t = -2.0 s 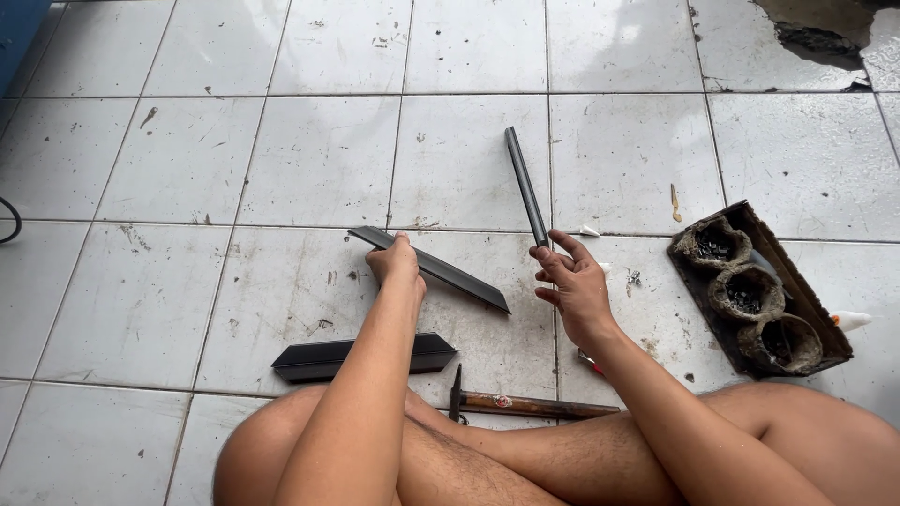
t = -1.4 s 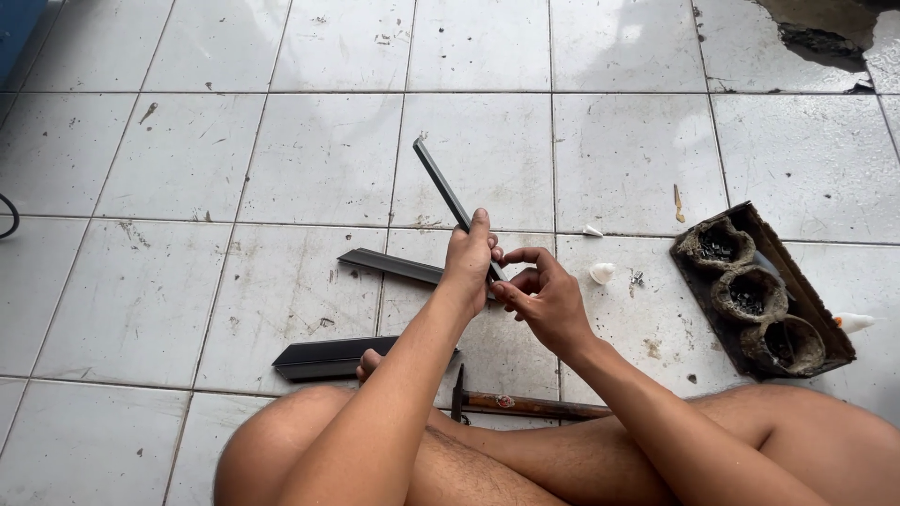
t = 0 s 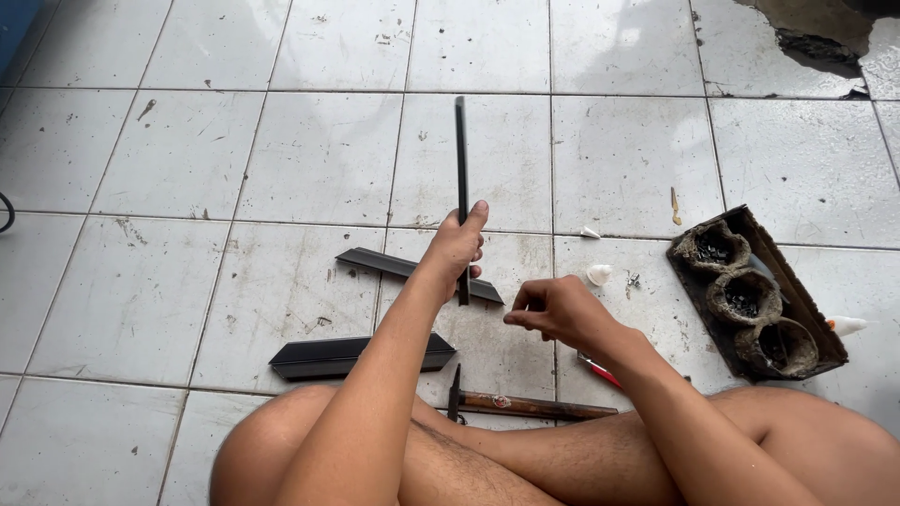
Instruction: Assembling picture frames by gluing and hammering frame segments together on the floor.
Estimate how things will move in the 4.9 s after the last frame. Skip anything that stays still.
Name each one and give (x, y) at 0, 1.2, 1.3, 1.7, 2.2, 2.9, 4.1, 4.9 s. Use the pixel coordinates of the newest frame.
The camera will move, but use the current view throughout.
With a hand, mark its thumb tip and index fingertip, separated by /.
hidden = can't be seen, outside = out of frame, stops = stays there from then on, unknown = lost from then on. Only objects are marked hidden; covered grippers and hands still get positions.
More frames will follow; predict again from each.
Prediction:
black mitered frame segment: (463, 198) (459, 252) (461, 245) (527, 213) (525, 211) (527, 215) (521, 216) (508, 224)
black mitered frame segment: (415, 273) (415, 273) (415, 273) (416, 276) (382, 263) (453, 215) (426, 300) (425, 300)
left hand: (481, 200)/(480, 224) (484, 284)/(489, 269) (482, 273)/(500, 243) (471, 296)/(475, 275) (526, 381)/(540, 341) (452, 183)/(439, 147) (494, 306)/(487, 288) (501, 309)/(496, 294)
right hand: (508, 321)/(519, 320) (525, 263)/(513, 282) (525, 266)/(516, 276) (526, 256)/(526, 251) (528, 257)/(535, 250) (531, 260)/(537, 257) (524, 267)/(538, 255) (516, 284)/(525, 281)

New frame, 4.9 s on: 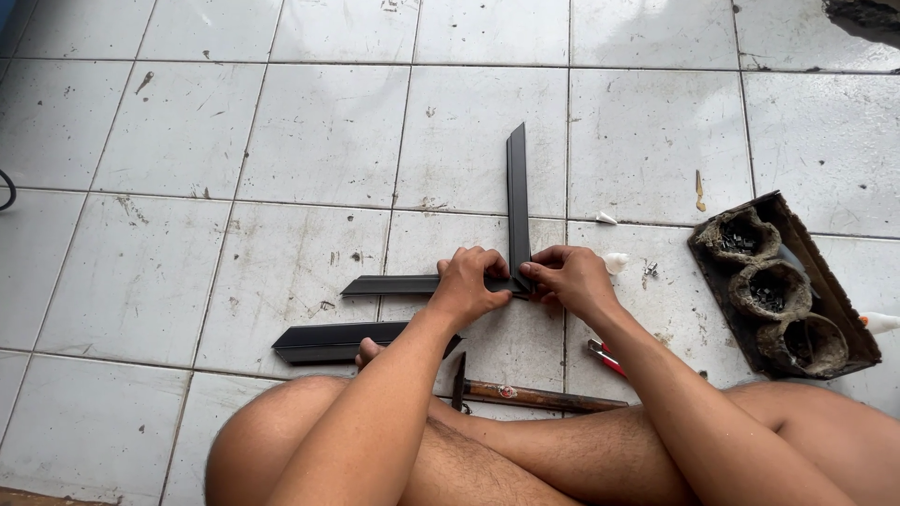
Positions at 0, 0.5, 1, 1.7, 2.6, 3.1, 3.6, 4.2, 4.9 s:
small white glue bottle: (615, 263) (615, 263) (615, 263) (615, 263) (615, 263) (615, 263) (555, 301) (547, 297) (548, 296)
left hand: (509, 295)/(504, 280) (511, 295)/(508, 282) (510, 296)/(510, 281) (513, 294)/(510, 283) (513, 295)/(522, 280) stops
right hand: (525, 269)/(534, 267) (526, 270)/(536, 286) (522, 270)/(537, 288) (522, 269)/(537, 287) (522, 283)/(537, 303) (625, 280)/(660, 239) (548, 314)/(553, 307) (540, 311)/(546, 307) (540, 309)/(546, 306)

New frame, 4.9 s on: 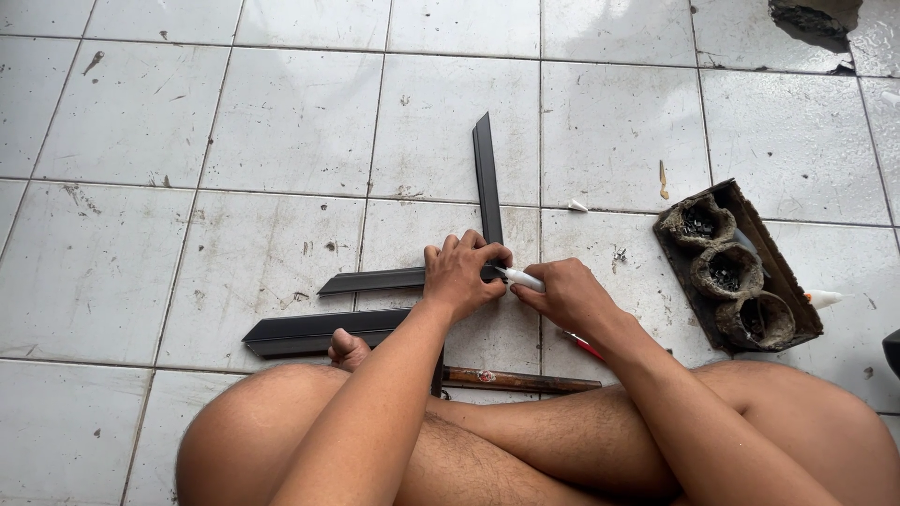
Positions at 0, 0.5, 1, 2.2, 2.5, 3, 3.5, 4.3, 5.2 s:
black mitered frame segment: (488, 194) (488, 194) (487, 192) (488, 195) (488, 194) (491, 191) (551, 197) (585, 277) (581, 153)
black mitered frame segment: (408, 278) (408, 277) (408, 276) (409, 278) (408, 277) (409, 268) (388, 216) (447, 265) (432, 201)
small white glue bottle: (526, 280) (531, 284) (533, 285) (582, 257) stops
left hand: (494, 283)/(502, 269) (494, 282)/(502, 268) (494, 281)/(502, 267) (495, 279)/(503, 267) (494, 281)/(501, 268) (466, 279)/(461, 256) (455, 177)/(485, 158) (494, 216)/(509, 210) (537, 166)/(512, 176)
right hand: (519, 292)/(525, 290) (527, 296)/(532, 294) (530, 295)/(535, 293) (524, 291)/(500, 267) (541, 290)/(522, 280) (551, 248)/(549, 290) (604, 204)/(621, 147) (559, 235)/(552, 214) (625, 166)/(648, 117)

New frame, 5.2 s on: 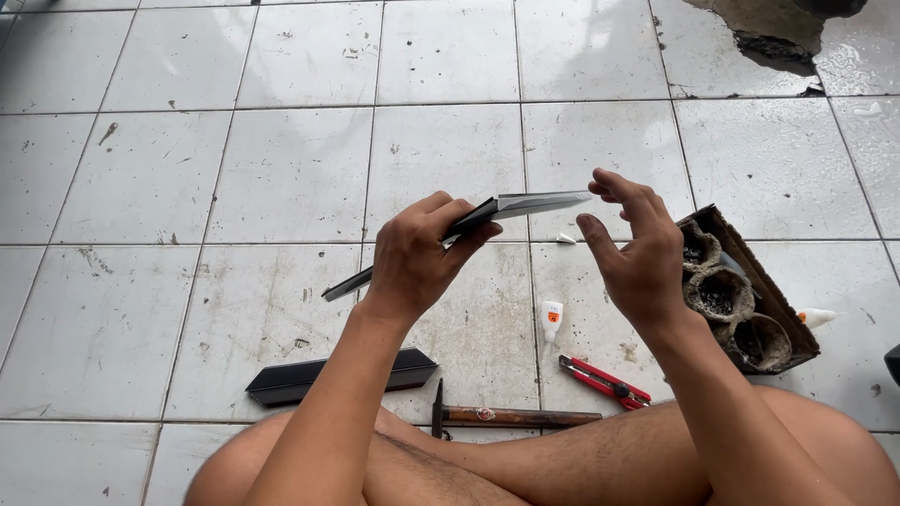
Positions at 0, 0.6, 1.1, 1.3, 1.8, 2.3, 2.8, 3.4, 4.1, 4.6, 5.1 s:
black mitered frame segment: (541, 202) (483, 226) (485, 227) (490, 227) (490, 234) (485, 234) (479, 230) (467, 224) (468, 218) (466, 220) (463, 230)
black mitered frame segment: (408, 253) (395, 290) (400, 293) (398, 286) (396, 288) (395, 286) (390, 288) (367, 261) (373, 272) stops
small white glue bottle: (551, 319) (556, 313) (607, 248) (600, 251) stops
small metal nail: hidden hidden hidden hidden (608, 289) (507, 292) (473, 284) (487, 263) (450, 284) stops
left hand: (496, 219)/(477, 228) (440, 305)/(455, 283) (433, 298)/(461, 285) (433, 295)/(461, 287) (423, 309)/(452, 289) (434, 346)/(455, 330) (456, 357)/(458, 316) (439, 338)/(432, 295) (453, 353)/(445, 303) (452, 351)/(444, 303) (414, 341)/(417, 343)
right hand: (584, 212)/(599, 168) (561, 324)/(542, 309) (602, 260)/(611, 222) (638, 271)/(639, 245) (613, 291)/(612, 287) (500, 292)/(504, 289) (477, 289)/(468, 277) (486, 270)/(476, 257) (461, 285)/(438, 260) (458, 286)/(442, 251) (492, 428)/(479, 396)

